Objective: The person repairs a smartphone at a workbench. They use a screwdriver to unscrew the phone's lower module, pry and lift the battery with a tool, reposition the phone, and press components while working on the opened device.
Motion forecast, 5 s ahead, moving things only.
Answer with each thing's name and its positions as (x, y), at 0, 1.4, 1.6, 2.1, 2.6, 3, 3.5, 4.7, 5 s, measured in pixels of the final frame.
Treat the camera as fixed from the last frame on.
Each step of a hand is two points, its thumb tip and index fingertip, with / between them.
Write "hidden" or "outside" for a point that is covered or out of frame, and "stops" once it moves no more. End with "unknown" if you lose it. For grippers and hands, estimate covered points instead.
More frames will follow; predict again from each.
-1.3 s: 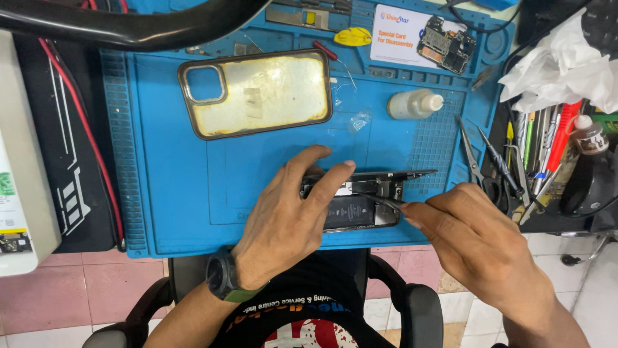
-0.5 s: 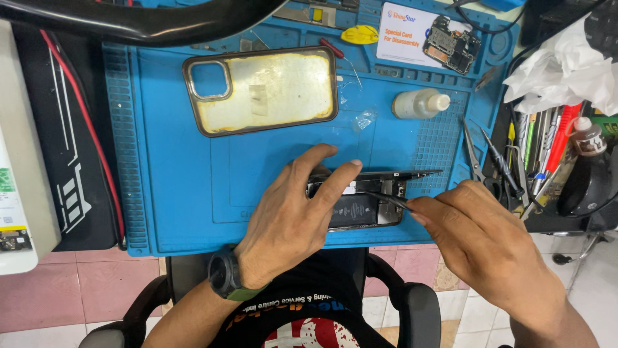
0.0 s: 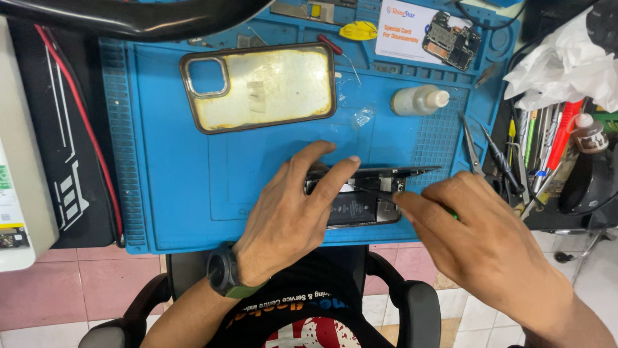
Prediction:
green-capped precision screwdriver: (398, 201) (427, 209) (423, 207) (423, 214) (446, 235) (365, 248) (353, 236) (390, 223) (378, 221)
right hand: (415, 224)/(403, 197) (438, 227)/(448, 218) (424, 222)/(435, 213) (424, 236)/(419, 166) (444, 261)/(439, 211) (357, 212)/(354, 193) (361, 206)/(347, 183) (359, 199)/(363, 189) (356, 197)/(364, 186)

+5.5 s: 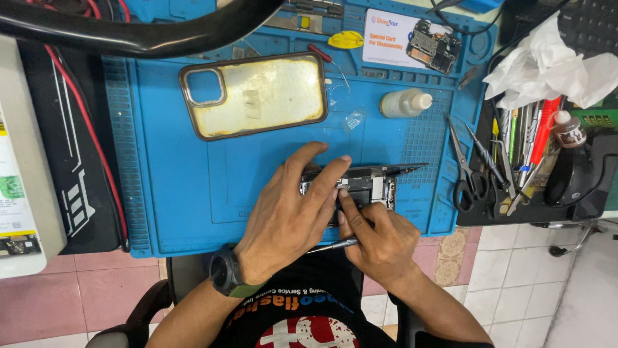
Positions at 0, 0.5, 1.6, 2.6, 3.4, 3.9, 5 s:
green-capped precision screwdriver: (346, 243) (361, 234) (353, 241) (345, 244) (348, 245) (353, 244) (383, 247)
right hand: (342, 214)/(341, 194) (351, 204)/(349, 187) (349, 212)/(343, 189) (350, 219)/(345, 189) (346, 217)/(342, 190) (348, 211)/(342, 191) (377, 223)/(392, 198)

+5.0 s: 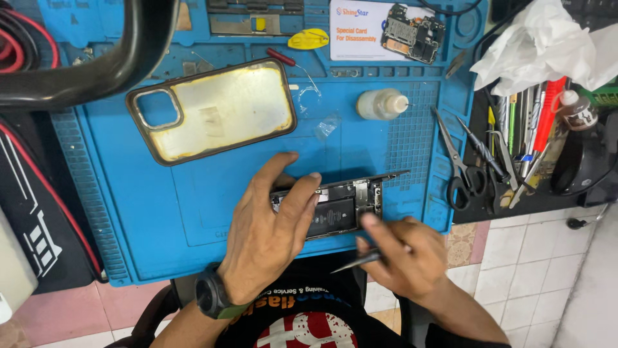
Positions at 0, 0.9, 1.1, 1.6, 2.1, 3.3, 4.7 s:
green-capped precision screwdriver: (370, 257) (463, 187) (459, 188) (447, 196) (385, 187) (387, 191) (381, 192)
left hand: (316, 199)/(315, 174) (311, 202)/(306, 171) (312, 201)/(305, 170) (311, 199)/(305, 168) (308, 200)/(306, 168) (325, 216)/(316, 211) (327, 217)/(318, 204)
right hand: (364, 230)/(377, 207) (474, 181)/(516, 174) (461, 177)/(516, 172) (466, 185)/(507, 169) (405, 170)/(436, 151) (398, 173)/(434, 157) (396, 176)/(434, 159)

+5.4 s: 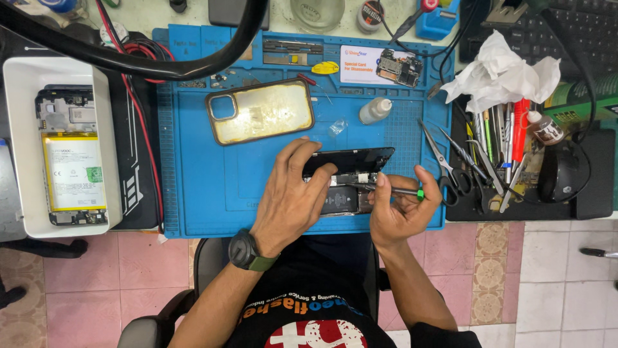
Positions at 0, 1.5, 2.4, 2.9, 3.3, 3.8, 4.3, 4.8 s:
green-capped precision screwdriver: (384, 189) (379, 193) (367, 188) hidden hidden hidden hidden (515, 156)
right hand: (381, 177)/(416, 167) (374, 181)/(406, 173) (350, 187)/(374, 166) (347, 189)/(346, 163) (344, 181)/(347, 152) (343, 186)/(342, 148) (346, 183)/(341, 145) (487, 156)/(566, 124)

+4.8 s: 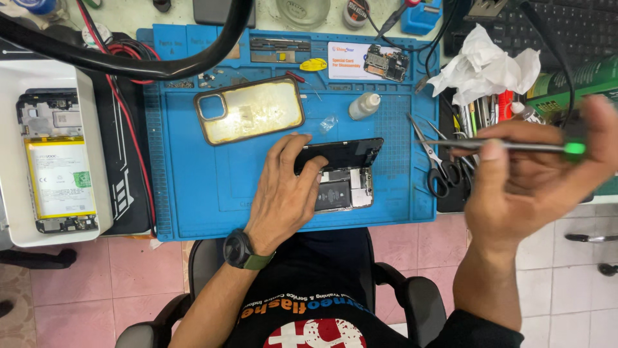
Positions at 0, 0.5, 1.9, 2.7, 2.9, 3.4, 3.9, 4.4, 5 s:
green-capped precision screwdriver: (502, 145) (437, 166) (378, 179) (376, 185) (375, 185) (375, 184) (369, 181) (362, 181) (358, 189)
left hand: (314, 179)/(322, 161) (314, 177)/(321, 163) (327, 189)/(318, 182) (326, 187)/(317, 181) (326, 188)/(318, 181) (326, 188)/(318, 181) (299, 184)/(321, 162) (297, 187)/(321, 162) (307, 179)/(318, 159)
right hand: (476, 147)/(549, 111) (435, 160)/(480, 148) (384, 169)/(421, 151) (381, 177)/(419, 163) (380, 177)/(418, 163) (380, 178)/(416, 162) (375, 175)/(410, 158) (362, 176)/(397, 157) (344, 180)/(369, 164)

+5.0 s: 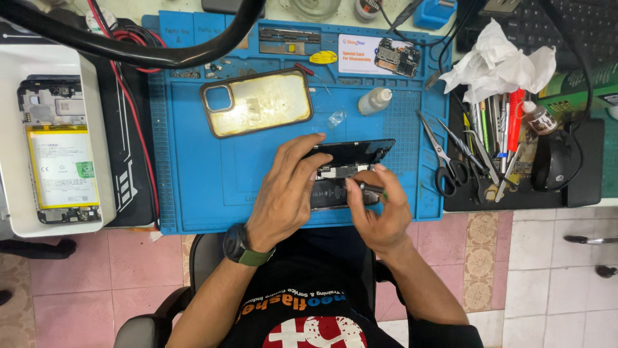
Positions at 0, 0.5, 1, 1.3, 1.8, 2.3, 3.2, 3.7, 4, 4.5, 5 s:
green-capped precision screwdriver: (367, 187) hidden hidden hidden (353, 173) (349, 220) (433, 137) (468, 158) stops
left hand: (314, 175)/(326, 155) (306, 176)/(323, 153) (304, 174)/(321, 152) (301, 177)/(321, 152) (309, 170)/(321, 148) (305, 163)/(317, 144) (306, 151)/(308, 146) stops
right hand: (351, 177)/(379, 162) (336, 178)/(337, 154) (332, 182)/(328, 156) (330, 178)/(326, 147) (343, 183)/(340, 143) (322, 207)/(332, 178) (443, 161)/(454, 133) (326, 202)/(335, 171) (356, 194)/(361, 187) (354, 185)/(348, 172) (399, 211)/(402, 209)

